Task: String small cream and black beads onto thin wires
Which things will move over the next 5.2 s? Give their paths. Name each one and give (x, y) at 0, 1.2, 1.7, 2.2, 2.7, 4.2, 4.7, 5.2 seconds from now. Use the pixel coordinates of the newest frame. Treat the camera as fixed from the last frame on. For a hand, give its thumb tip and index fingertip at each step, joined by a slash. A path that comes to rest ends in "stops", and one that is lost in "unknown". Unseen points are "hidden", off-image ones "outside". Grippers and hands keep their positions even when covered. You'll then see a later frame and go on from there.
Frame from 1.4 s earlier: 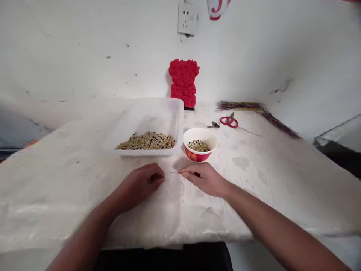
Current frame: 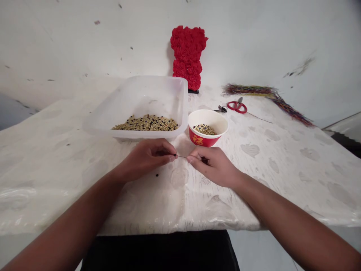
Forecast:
thin dark wire: (183, 157) (182, 158) (183, 158) (188, 150) (188, 157) (186, 153) (187, 153) (182, 163)
small black bead: (177, 156) hidden (184, 158) hidden hidden hidden hidden hidden
small black bead: (157, 175) (157, 175) (157, 175) (157, 175) (157, 175) hidden hidden (170, 163)
left hand: (177, 158)/(174, 156) (181, 160)/(178, 163) (180, 156)/(175, 164) (173, 144)/(168, 157) (175, 152)/(170, 161) (162, 170)/(158, 175) (168, 163)/(168, 160) (169, 164)/(168, 160)
right hand: (189, 159)/(196, 167) (185, 163)/(183, 163) (187, 163)/(185, 163) (218, 153)/(221, 162) (198, 145)/(198, 142) (191, 155)/(195, 159) (196, 161)/(200, 164) (193, 164)/(197, 169)

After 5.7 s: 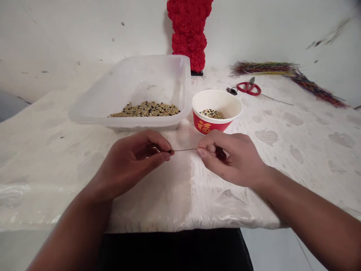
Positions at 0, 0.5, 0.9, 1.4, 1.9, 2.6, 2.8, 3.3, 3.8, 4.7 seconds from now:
left hand: (170, 155)/(166, 151) (169, 155)/(167, 150) (169, 155)/(168, 151) (168, 155)/(168, 151) (170, 154)/(169, 150) (169, 154)/(169, 151) (169, 154)/(169, 151) (173, 156)/(173, 153) (176, 156)/(174, 161) (173, 152)/(172, 160)
right hand: (201, 152)/(206, 157) (201, 153)/(206, 158) (201, 153)/(206, 158) (201, 154)/(205, 157) (201, 155)/(206, 159) (201, 156)/(205, 160) (202, 156)/(205, 160) (196, 159)/(197, 161) (192, 159)/(192, 160) (205, 147)/(206, 148)

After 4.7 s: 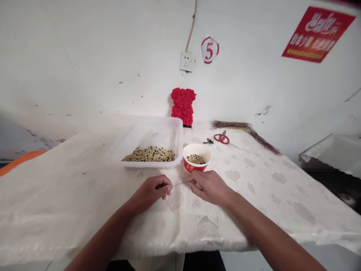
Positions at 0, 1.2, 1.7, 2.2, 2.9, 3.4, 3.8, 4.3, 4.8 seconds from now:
thin dark wire: (181, 183) (179, 194) hidden hidden hidden hidden hidden hidden hidden
left hand: (171, 186)/(169, 192) (173, 194)/(171, 199) unknown
right hand: (191, 183)/(192, 183) (183, 196)/(185, 196) (190, 197)/(198, 205) (190, 199)/(199, 207) stops

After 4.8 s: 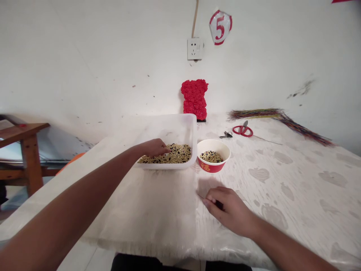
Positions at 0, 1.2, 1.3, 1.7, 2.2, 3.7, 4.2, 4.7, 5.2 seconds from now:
handful of cream and black beads: hidden hidden hidden (152, 137) (167, 144) (171, 175) stops
left hand: (172, 151)/(162, 156) (160, 154)/(152, 155) (161, 153)/(152, 154) (163, 142)/(154, 147) (180, 149)/(166, 154) (176, 175)/(173, 179) (176, 172)/(175, 175) (176, 172)/(176, 173) (178, 171)/(177, 171)
right hand: (206, 199)/(215, 211) (205, 199)/(214, 211) (205, 199)/(214, 211) (205, 200)/(214, 211) (206, 199)/(216, 210) (173, 166)/(178, 174) (171, 172)/(177, 179) (170, 173)/(176, 180) (173, 168)/(178, 176)

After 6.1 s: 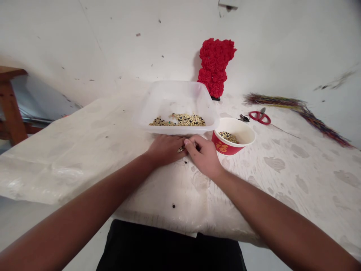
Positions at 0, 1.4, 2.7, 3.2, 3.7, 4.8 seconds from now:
handful of cream and black beads: (180, 150) (180, 148) (179, 149) (176, 149) (176, 149) (168, 150)
left hand: (187, 147)/(184, 146) (186, 148)/(178, 149) (186, 149)/(177, 149) (182, 150)/(172, 150) (179, 152)/(169, 150) (165, 152)/(154, 149)
right hand: (186, 140)/(192, 151) (199, 158)/(200, 161) (202, 151)/(197, 153) stops

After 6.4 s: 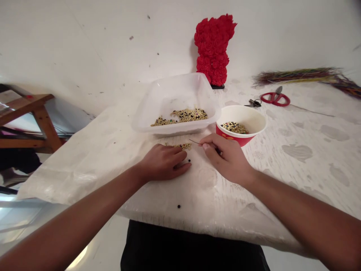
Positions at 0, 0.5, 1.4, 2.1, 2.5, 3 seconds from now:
thin dark wire: (197, 142) (203, 136) (208, 134) (206, 135) (205, 136) (203, 137)
handful of cream and black beads: (178, 148) (176, 149) (172, 150) (183, 162) (181, 161) (180, 161)
right hand: (206, 146)/(201, 147) (214, 140)/(207, 141) (219, 137)/(213, 139) (218, 138)/(212, 140) (216, 139)/(210, 142) (215, 141)/(209, 144)

